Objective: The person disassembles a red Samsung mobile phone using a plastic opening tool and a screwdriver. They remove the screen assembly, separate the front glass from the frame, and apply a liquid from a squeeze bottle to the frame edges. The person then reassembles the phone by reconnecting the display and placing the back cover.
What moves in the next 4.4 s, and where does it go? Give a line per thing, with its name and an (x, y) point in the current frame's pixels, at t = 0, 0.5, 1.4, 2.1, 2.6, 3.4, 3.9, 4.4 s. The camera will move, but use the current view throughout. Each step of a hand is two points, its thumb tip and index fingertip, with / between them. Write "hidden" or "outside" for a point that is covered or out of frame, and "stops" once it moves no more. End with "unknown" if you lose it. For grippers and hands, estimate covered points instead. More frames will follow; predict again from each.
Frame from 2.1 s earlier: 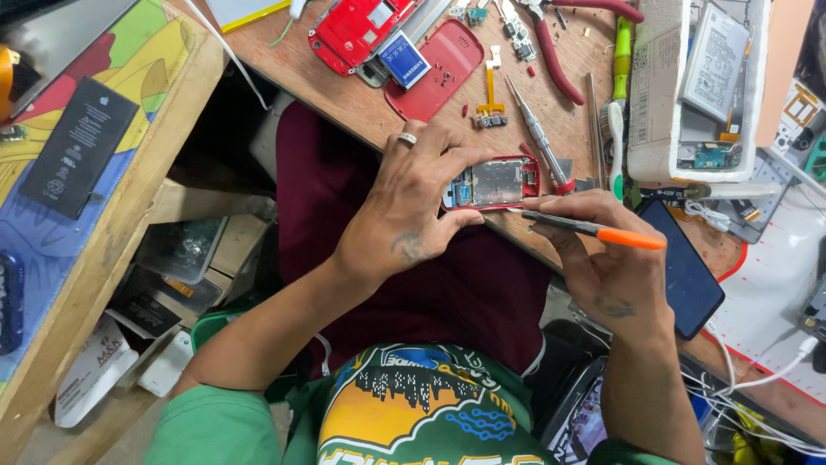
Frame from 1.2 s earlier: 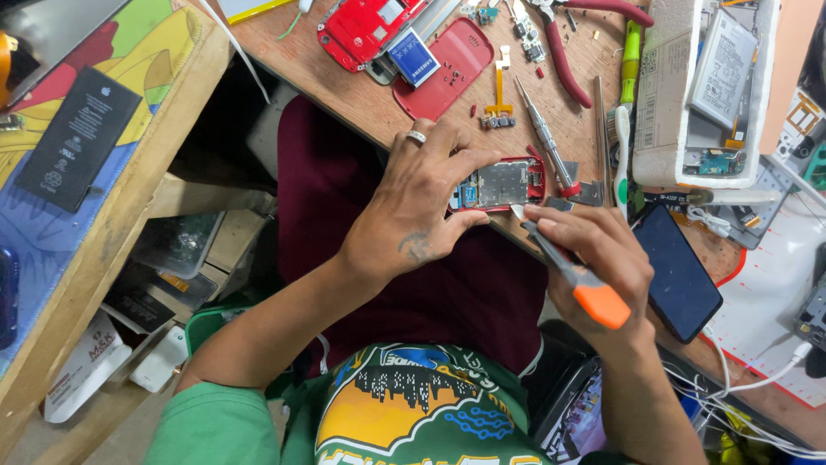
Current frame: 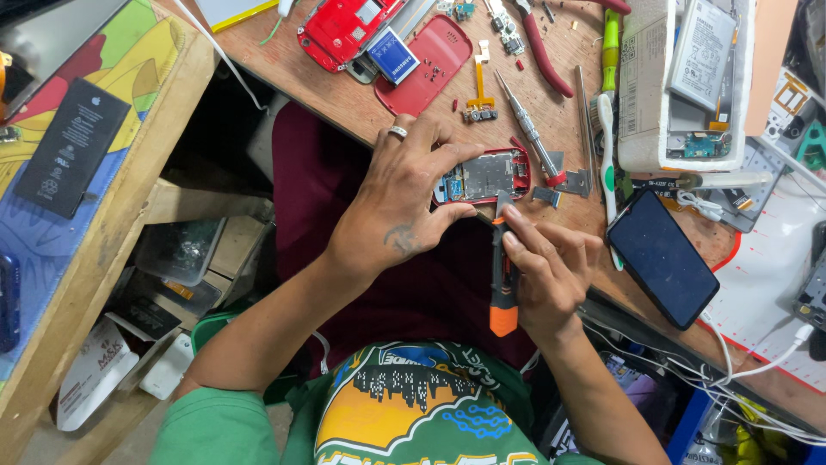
orange and black opener tool: (503, 267) (617, 255) (586, 217) (590, 216) (589, 223) (591, 210) (602, 223) (609, 248)
left hand: (475, 215)/(483, 146) (457, 214)/(488, 144) (490, 225)/(477, 138) (479, 216)/(455, 184) (480, 223)/(450, 159) (479, 224)/(450, 162) (473, 236)/(449, 168) (477, 241)/(455, 171)
right hand: (507, 245)/(509, 238) (558, 225)/(585, 219) (534, 198)/(550, 189) (533, 200)/(548, 186) (530, 207)/(545, 193) (531, 199)/(542, 190) (555, 213)/(563, 200) (549, 230)/(562, 221)

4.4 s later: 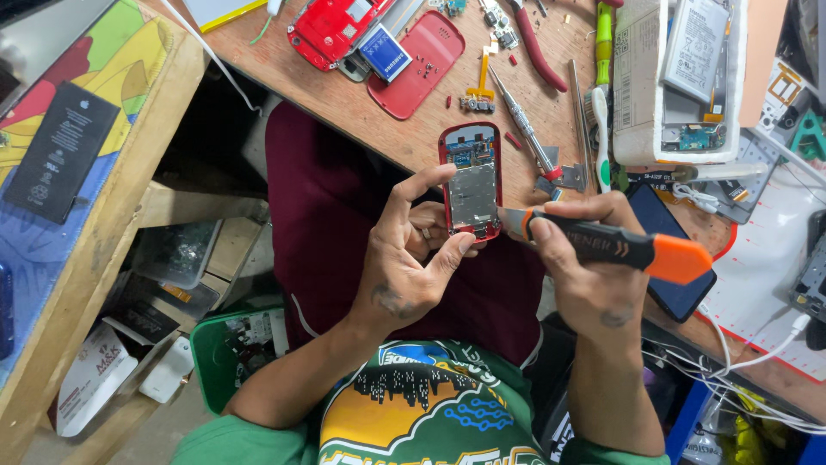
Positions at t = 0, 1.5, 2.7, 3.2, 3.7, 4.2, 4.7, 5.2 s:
orange and black opener tool: (604, 243) (589, 228) (604, 251) (594, 266) (585, 289) (635, 186) (569, 140) (569, 140)
left hand: (471, 238)/(448, 168) (480, 241)/(456, 165) (479, 236)/(458, 149) (479, 233)/(460, 152) (497, 235)/(467, 167) (462, 216)/(455, 162) (461, 216)/(451, 159) (478, 225)/(467, 163)
right hand: (543, 226)/(557, 216) (563, 221)/(563, 202) (548, 245)/(568, 225) (525, 246)/(543, 229) (508, 261)/(533, 240) (568, 188)/(601, 163) (559, 164)/(630, 113) (498, 223)/(501, 200)

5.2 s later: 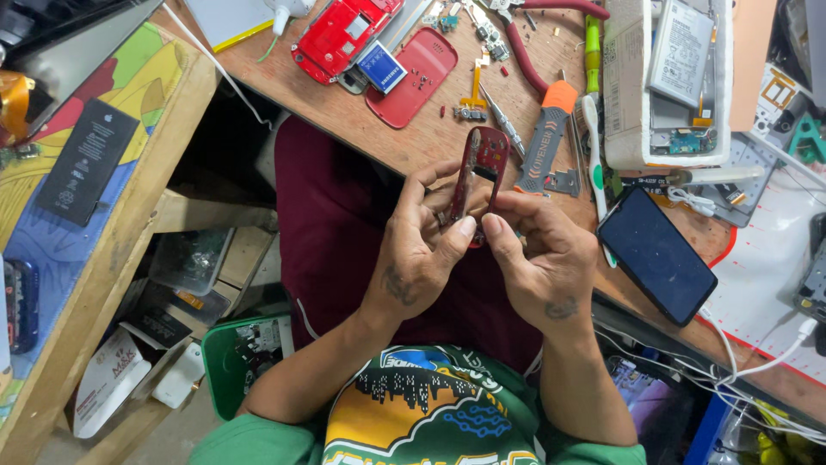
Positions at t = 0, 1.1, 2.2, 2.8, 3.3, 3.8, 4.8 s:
red phone front frame with glass: (479, 186) (482, 187) (487, 188) (486, 196) (489, 196) (497, 188) (502, 216)
small LCD screen with blue keypad board: hidden hidden (441, 188) (451, 218) (453, 220) (457, 223) (415, 141)
left hand: (470, 222)/(459, 164) (461, 223)/(458, 164) (426, 223)/(448, 179) (433, 221)/(456, 188) (437, 205)/(441, 216) (435, 208)/(438, 221) (408, 162)/(387, 107)
right hand: (491, 221)/(494, 199) (497, 220)/(500, 195) (512, 210)/(512, 186) (525, 199)/(518, 179) (526, 201)/(524, 181) (536, 192)/(540, 178) (550, 212)/(544, 195)

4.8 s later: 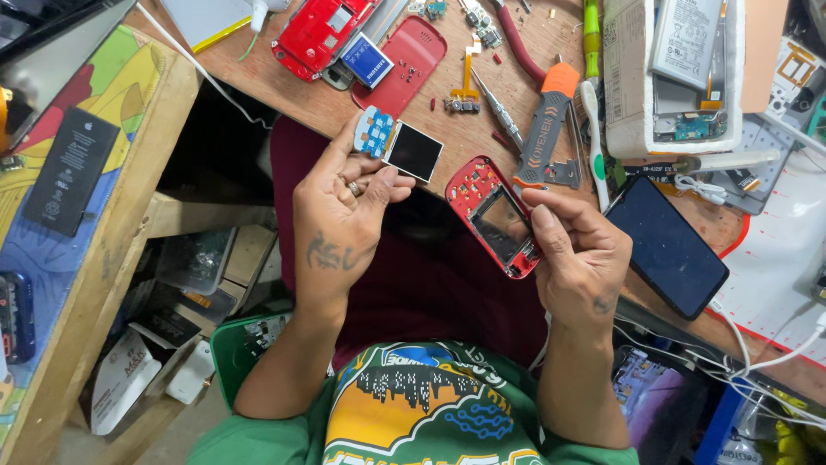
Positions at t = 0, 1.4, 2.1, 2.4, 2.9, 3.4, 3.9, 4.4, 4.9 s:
red phone front frame with glass: (494, 217) (494, 248) (499, 244) (488, 225) (490, 226) (481, 227) (478, 228) (472, 226) (461, 236)
left hand: (392, 167)/(369, 111) (446, 273)/(452, 248) (452, 278)/(451, 264) (466, 275)/(456, 258) (444, 267)/(444, 248) (443, 270)/(445, 252) (435, 265)/(447, 254) (451, 253)/(448, 236) (445, 238)/(441, 211)
right hand: (543, 212)/(537, 194) (537, 237)/(547, 200) (557, 227)/(560, 201) (505, 246)/(526, 205) (507, 247)/(529, 204) (505, 243)/(517, 200) (502, 242)/(514, 202) (480, 275)/(501, 206) (467, 300)/(469, 222)

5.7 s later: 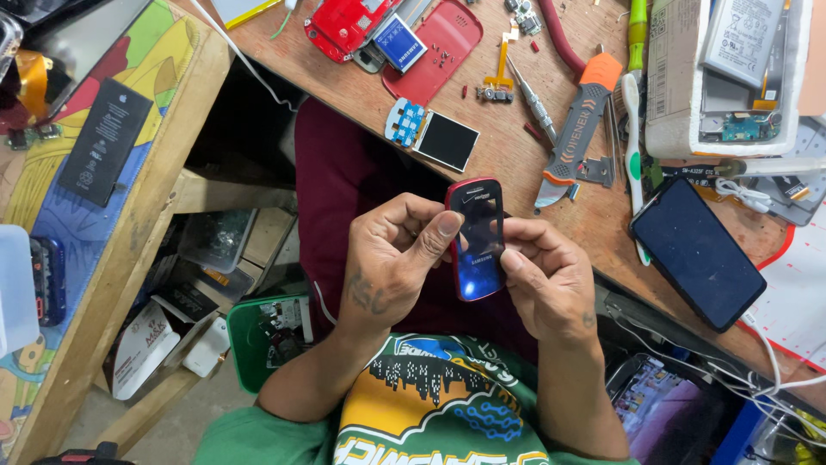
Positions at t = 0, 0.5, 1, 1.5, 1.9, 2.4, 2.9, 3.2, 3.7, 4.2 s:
red phone front frame with glass: (476, 239) (479, 248) (490, 252) (494, 257) (504, 255) (504, 253) (508, 251) (508, 256) (510, 259) (489, 210)
left hand: (452, 219)/(455, 226) (460, 217)/(460, 231) (473, 240)/(474, 247) (478, 248)/(479, 250) (476, 248)/(486, 246) (477, 251)/(488, 245) (480, 260)/(493, 249) (480, 267)/(493, 256) (487, 274)/(491, 262) (459, 209)/(471, 197)
right hand: (513, 256)/(502, 226) (501, 256)/(494, 231) (510, 244)/(495, 238) (514, 245)/(496, 242) (517, 247)/(506, 244) (517, 246)/(507, 241) (518, 249)/(510, 240) (516, 254)/(508, 240) (522, 257)/(511, 248) (561, 196)/(601, 170)

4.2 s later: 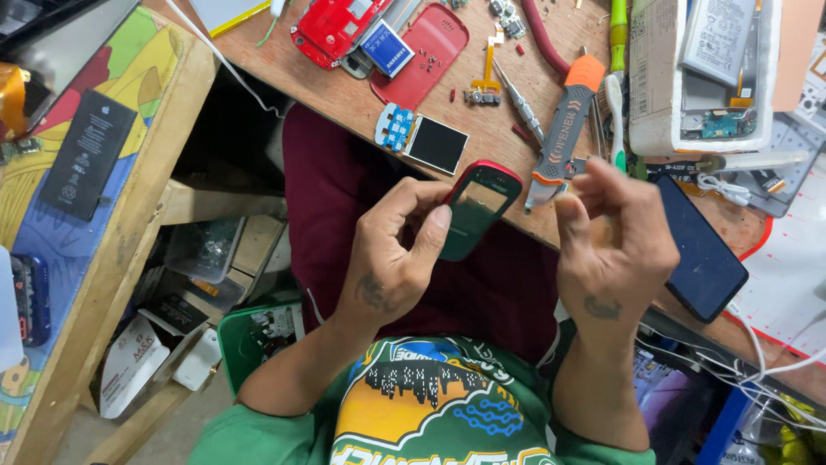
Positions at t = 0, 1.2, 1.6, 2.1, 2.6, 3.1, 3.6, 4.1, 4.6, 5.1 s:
red phone front frame with glass: (478, 211) (491, 212) (489, 218) (480, 224) (477, 224) (472, 229) (472, 250) (472, 252) (476, 260) (479, 265)
orange and black opener tool: (565, 130) (752, 170) (651, 261) (601, 248) (567, 254) (615, 212) (632, 220) (640, 244) (647, 246) (650, 231)
left hand: (448, 211)/(459, 198) (497, 238)/(487, 174) (493, 242)/(490, 184) (492, 246)/(474, 196) (488, 247)/(464, 203) (484, 252)/(461, 206) (485, 275)/(463, 222) (485, 278)/(462, 225) (489, 283)/(465, 235) (495, 291)/(468, 237)
right hand: (547, 194)/(586, 169) (704, 214)/(697, 205) (580, 229)/(607, 217) (537, 220)/(557, 203) (522, 214)/(542, 212) (538, 207)/(551, 195) (562, 225)/(567, 213) (554, 239)/(571, 226) (553, 239)/(571, 222) (561, 237)/(573, 220)

